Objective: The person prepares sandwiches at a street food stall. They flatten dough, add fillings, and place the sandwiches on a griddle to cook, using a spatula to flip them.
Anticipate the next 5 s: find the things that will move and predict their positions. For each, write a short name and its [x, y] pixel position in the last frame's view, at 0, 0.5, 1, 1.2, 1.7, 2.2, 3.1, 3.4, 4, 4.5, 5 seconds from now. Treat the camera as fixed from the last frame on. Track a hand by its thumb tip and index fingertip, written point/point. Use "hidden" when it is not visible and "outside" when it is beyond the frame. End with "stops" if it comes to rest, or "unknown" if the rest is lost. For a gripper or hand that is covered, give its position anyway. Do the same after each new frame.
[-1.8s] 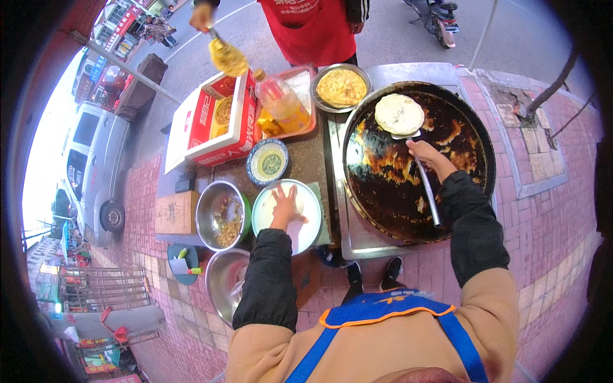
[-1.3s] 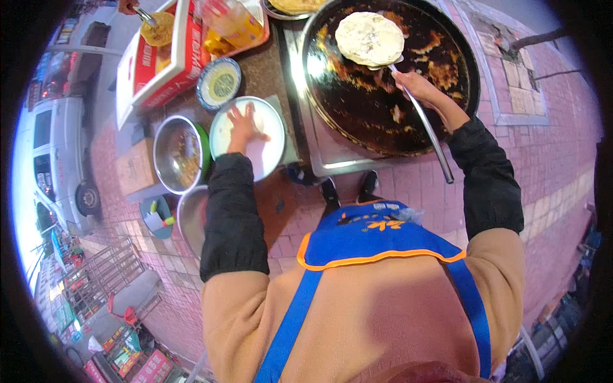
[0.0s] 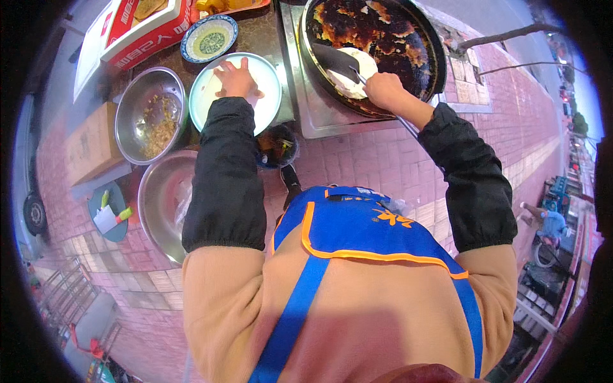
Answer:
metal spatula: [359, 77] [395, 102] [408, 90] [416, 89] [429, 56] [391, 19] [375, 9] [375, 8] [377, 8] [378, 35] [383, 38]
partly cooked round flatbread: [351, 73] [379, 76] [399, 56] [398, 56] [396, 30] stops
left hand: [259, 95]/[244, 60] [254, 96]/[241, 59] [258, 99]/[240, 61] [258, 100]/[240, 61] [255, 104]/[238, 62] [253, 109]/[235, 67] [252, 108]/[237, 66] [254, 107]/[238, 67] [254, 108]/[234, 69] [260, 101]/[240, 63] [260, 97]/[242, 61]
right hand: [364, 90]/[376, 91] [417, 122]/[419, 124] [438, 116]/[439, 119] [438, 109]/[439, 112] [446, 72]/[446, 75] [404, 20]/[405, 21] [391, 8]/[392, 9] [390, 9]/[391, 11] [396, 24]/[400, 25] [375, 27]/[377, 34] [380, 33]/[385, 38]

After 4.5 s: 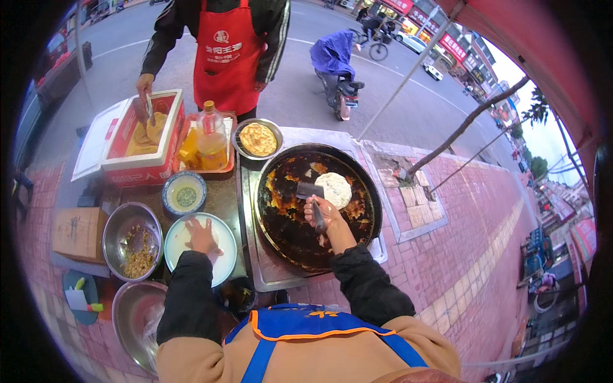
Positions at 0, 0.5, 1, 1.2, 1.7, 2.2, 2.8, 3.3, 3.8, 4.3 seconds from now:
metal spatula: [314, 201] [317, 204] [322, 210] [323, 211] [324, 214] [325, 216] [329, 214] [322, 202] [275, 138] [267, 140]
right hand: [312, 193]/[313, 200] [314, 200]/[318, 205] [317, 207]/[323, 212] [318, 207]/[323, 213] [319, 212]/[324, 216] [323, 211]/[325, 216] [329, 207]/[330, 216] [330, 206]/[335, 217] [294, 144]/[301, 146] [292, 138]/[292, 137]

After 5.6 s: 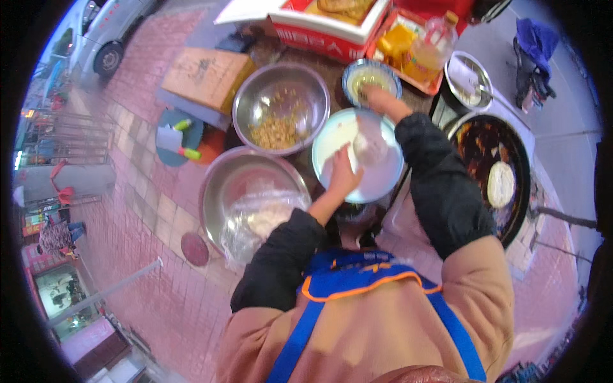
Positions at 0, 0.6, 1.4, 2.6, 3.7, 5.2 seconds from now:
raw stuffed dough round: [368, 149] [364, 149] [354, 158] stops
left hand: [363, 171]/[349, 143] [361, 155]/[356, 146] [338, 157]/[336, 143] [348, 169]/[348, 161] [351, 161]/[337, 138] [352, 161]/[345, 132]
right hand: [364, 101]/[360, 89] [365, 138]/[364, 129] [354, 152]/[361, 149] [355, 164]/[355, 149] [345, 162]/[340, 142] [342, 164]/[342, 140]

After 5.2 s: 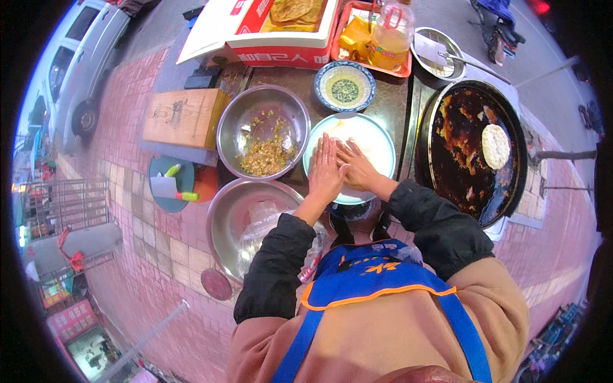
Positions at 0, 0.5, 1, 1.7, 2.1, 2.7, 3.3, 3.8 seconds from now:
left hand: [345, 165]/[331, 138] [353, 161]/[347, 132] [353, 160]/[340, 137] [349, 161]/[346, 134] [352, 160]/[335, 137] [335, 154]/[322, 136] [350, 156]/[342, 130] [348, 171]/[335, 144]
right hand: [336, 171]/[330, 147] [351, 161]/[350, 134] [348, 161]/[352, 135] [347, 162]/[345, 136] [354, 161]/[366, 137] [334, 168]/[328, 144] [354, 158]/[352, 133] [480, 119]/[473, 111]

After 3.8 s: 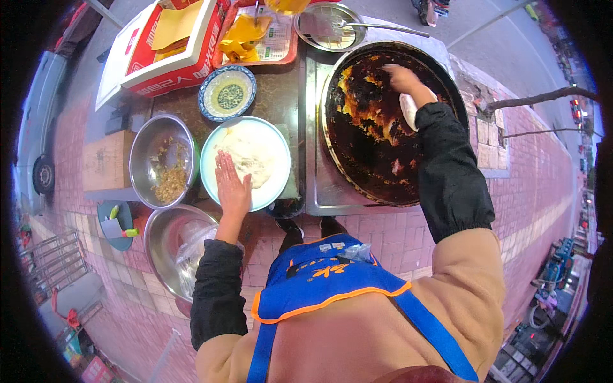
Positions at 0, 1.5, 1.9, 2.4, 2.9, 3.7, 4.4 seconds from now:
left hand: [248, 176]/[226, 154] [244, 164]/[229, 141] [260, 191]/[250, 165] [248, 198]/[237, 174] [246, 172]/[237, 145] [255, 200]/[245, 174] [242, 148]/[238, 134]
right hand: [396, 83]/[387, 76] [245, 173]/[235, 150] [267, 189]/[258, 163] [280, 187]/[278, 169] [255, 172]/[257, 142] [270, 195]/[263, 167] [266, 131]/[266, 127]

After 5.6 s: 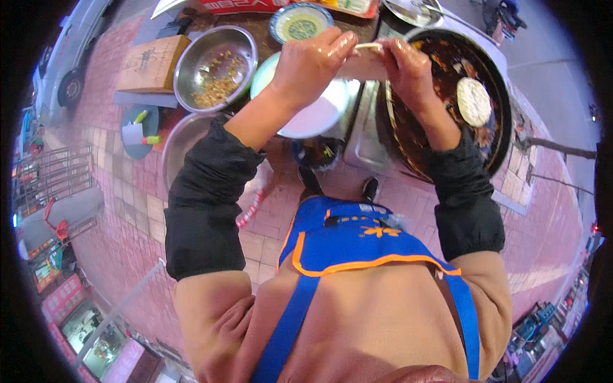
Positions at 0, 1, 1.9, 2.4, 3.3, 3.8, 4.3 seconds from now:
raw stuffed dough round: [366, 63] [446, 142] [426, 117] [423, 112] [423, 101] [423, 98] [424, 95]
left hand: [348, 56]/[344, 48] [431, 144]/[432, 131] [410, 130]/[409, 123] [407, 132]/[410, 124] [405, 126]/[412, 111] [407, 119]/[414, 105] [402, 119]/[409, 107]
right hand: [374, 53]/[379, 45] [456, 124]/[455, 115] [440, 134]/[439, 129] [430, 109]/[428, 102] [432, 88]/[428, 81] [430, 84]/[428, 77] [429, 80]/[427, 75]

